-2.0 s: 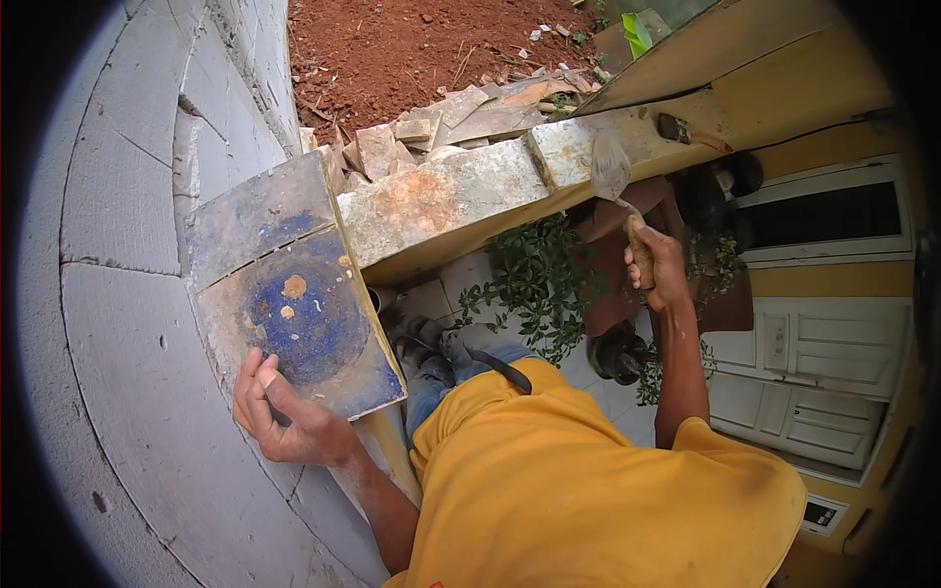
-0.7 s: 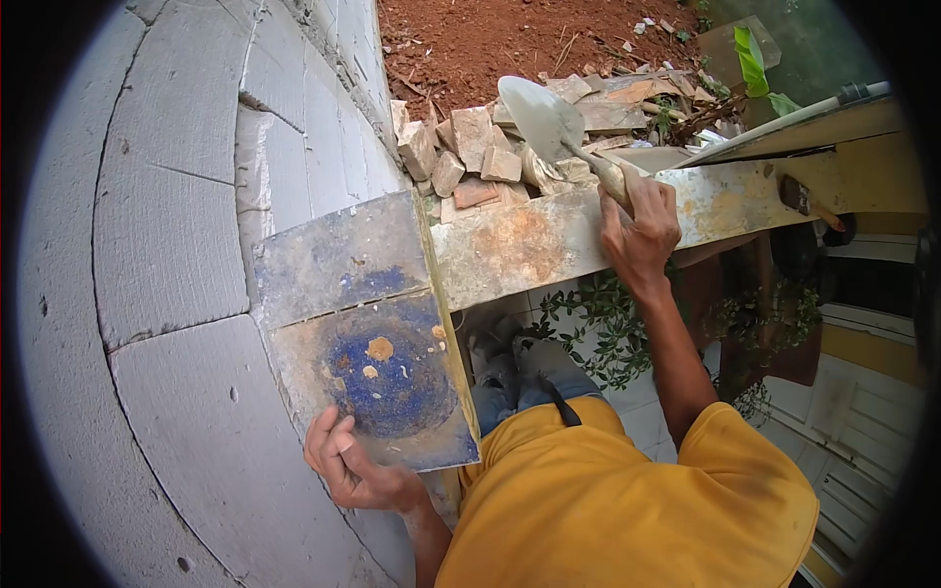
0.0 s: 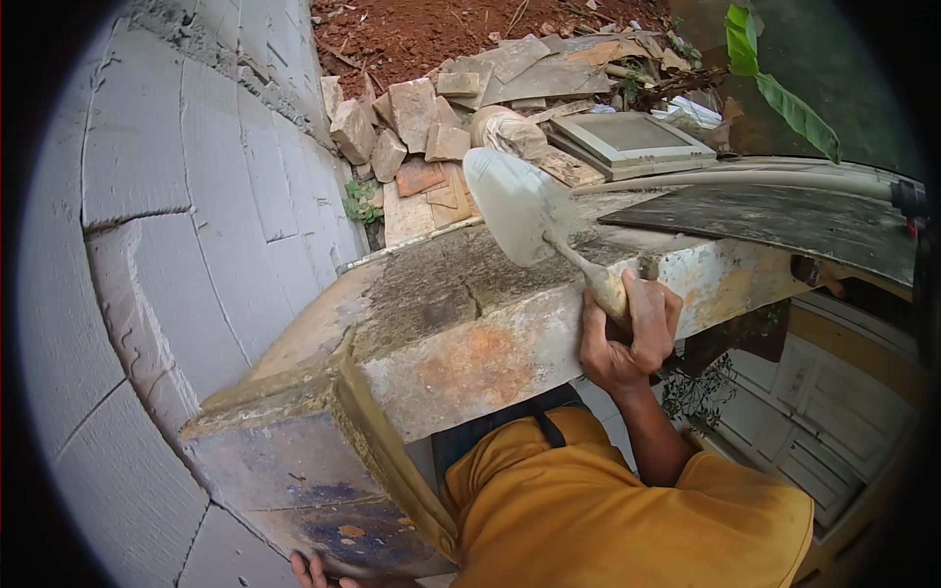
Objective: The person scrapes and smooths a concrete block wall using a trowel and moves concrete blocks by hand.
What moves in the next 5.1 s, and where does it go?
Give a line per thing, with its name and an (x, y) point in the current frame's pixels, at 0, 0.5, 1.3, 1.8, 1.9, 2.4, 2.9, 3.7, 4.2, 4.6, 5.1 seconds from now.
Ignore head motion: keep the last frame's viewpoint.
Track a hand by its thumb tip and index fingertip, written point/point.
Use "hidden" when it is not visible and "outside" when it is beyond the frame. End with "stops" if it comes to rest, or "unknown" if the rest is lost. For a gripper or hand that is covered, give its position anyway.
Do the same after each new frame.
metal trowel with wooden handle: (547, 232) (543, 235) (558, 231) (560, 234) (561, 233) (554, 227) (553, 240) (555, 242) stops
left hand: (333, 577)/(319, 553) (350, 570)/(316, 553) (335, 570)/(323, 541) (339, 580)/(349, 552) (331, 569)/(337, 543) (334, 574)/(350, 552) (332, 570)/(350, 550) (339, 581)/(298, 564) (333, 563)/(312, 546) (336, 562)/(323, 546) (334, 556)/(339, 539)
right hand: (600, 293)/(624, 268) (601, 298)/(627, 271) (599, 292)/(632, 269) (599, 289)/(631, 269) (600, 288)/(631, 268) (595, 287)/(618, 265) (594, 290)/(623, 271) (595, 294)/(620, 284) (596, 289)/(617, 286) unknown

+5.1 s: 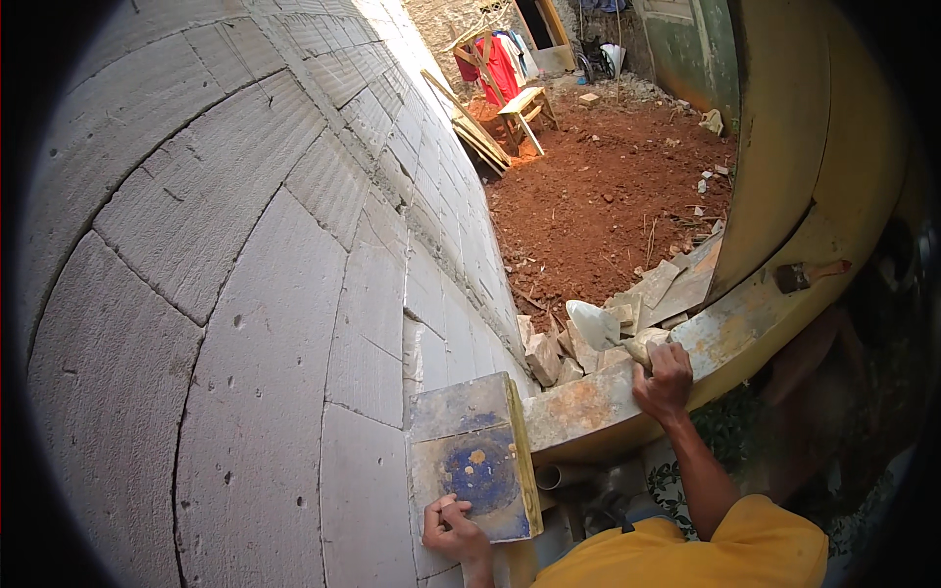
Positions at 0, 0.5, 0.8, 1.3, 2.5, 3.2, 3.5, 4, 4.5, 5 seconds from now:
metal trowel with wooden handle: (610, 337) (610, 335) (499, 299) (304, 153) (291, 127) (273, 107) (295, 121) (289, 124) (296, 116) hidden
right hand: (642, 363)/(649, 354) (642, 362)/(651, 359) (540, 323)/(550, 296) (327, 160)/(342, 157) (312, 117)/(343, 131) (298, 101)/(318, 115) (321, 114)/(345, 129) (314, 120)/(336, 136) (320, 115)/(343, 127) (301, 99)/(316, 109)

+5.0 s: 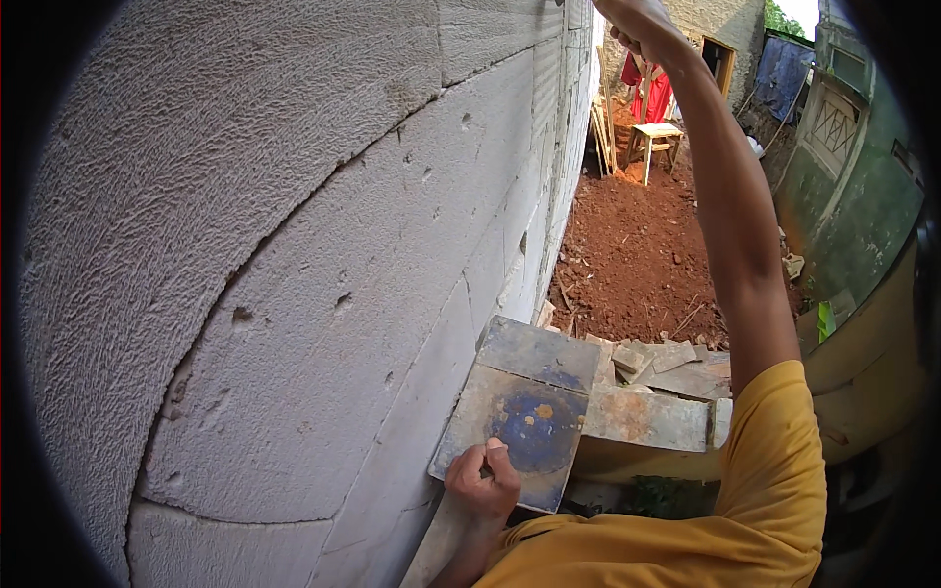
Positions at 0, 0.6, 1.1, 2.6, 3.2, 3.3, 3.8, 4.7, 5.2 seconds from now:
right hand: (615, 4)/(626, 24) outside (620, 7)/(637, 36) (619, 13)/(619, 27) (616, 5)/(624, 21) (616, 4)/(627, 18) outside (615, 2)/(620, 10) outside

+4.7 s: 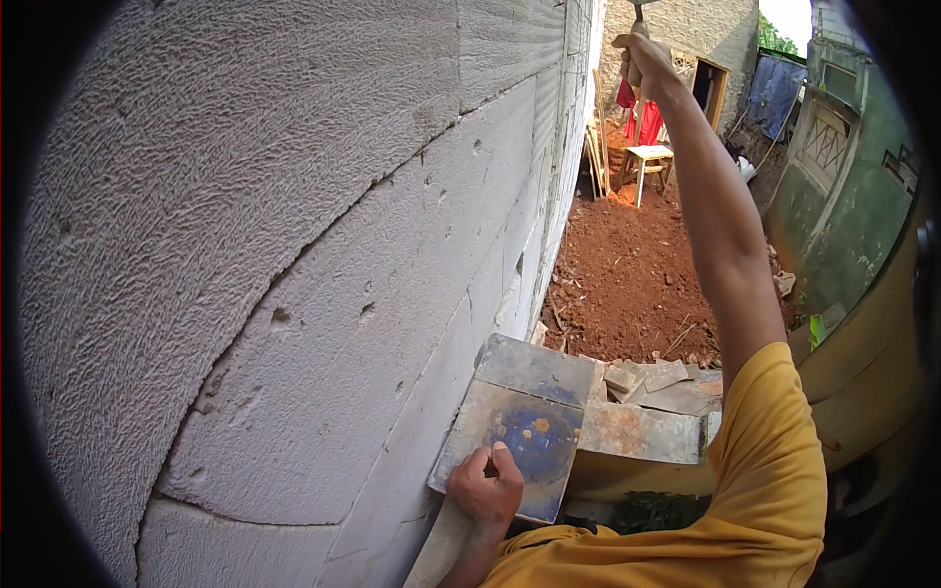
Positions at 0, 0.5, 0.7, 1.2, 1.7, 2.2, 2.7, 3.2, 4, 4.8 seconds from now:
metal trowel with wooden handle: (638, 18) hidden hidden hidden (571, 16) (570, 18) (637, 21) (580, 13) (601, 4) hidden
right hand: (614, 30)/(618, 38) outside outside outside outside outside (590, 19)/(593, 20) outside (580, 2)/(579, 5) outside

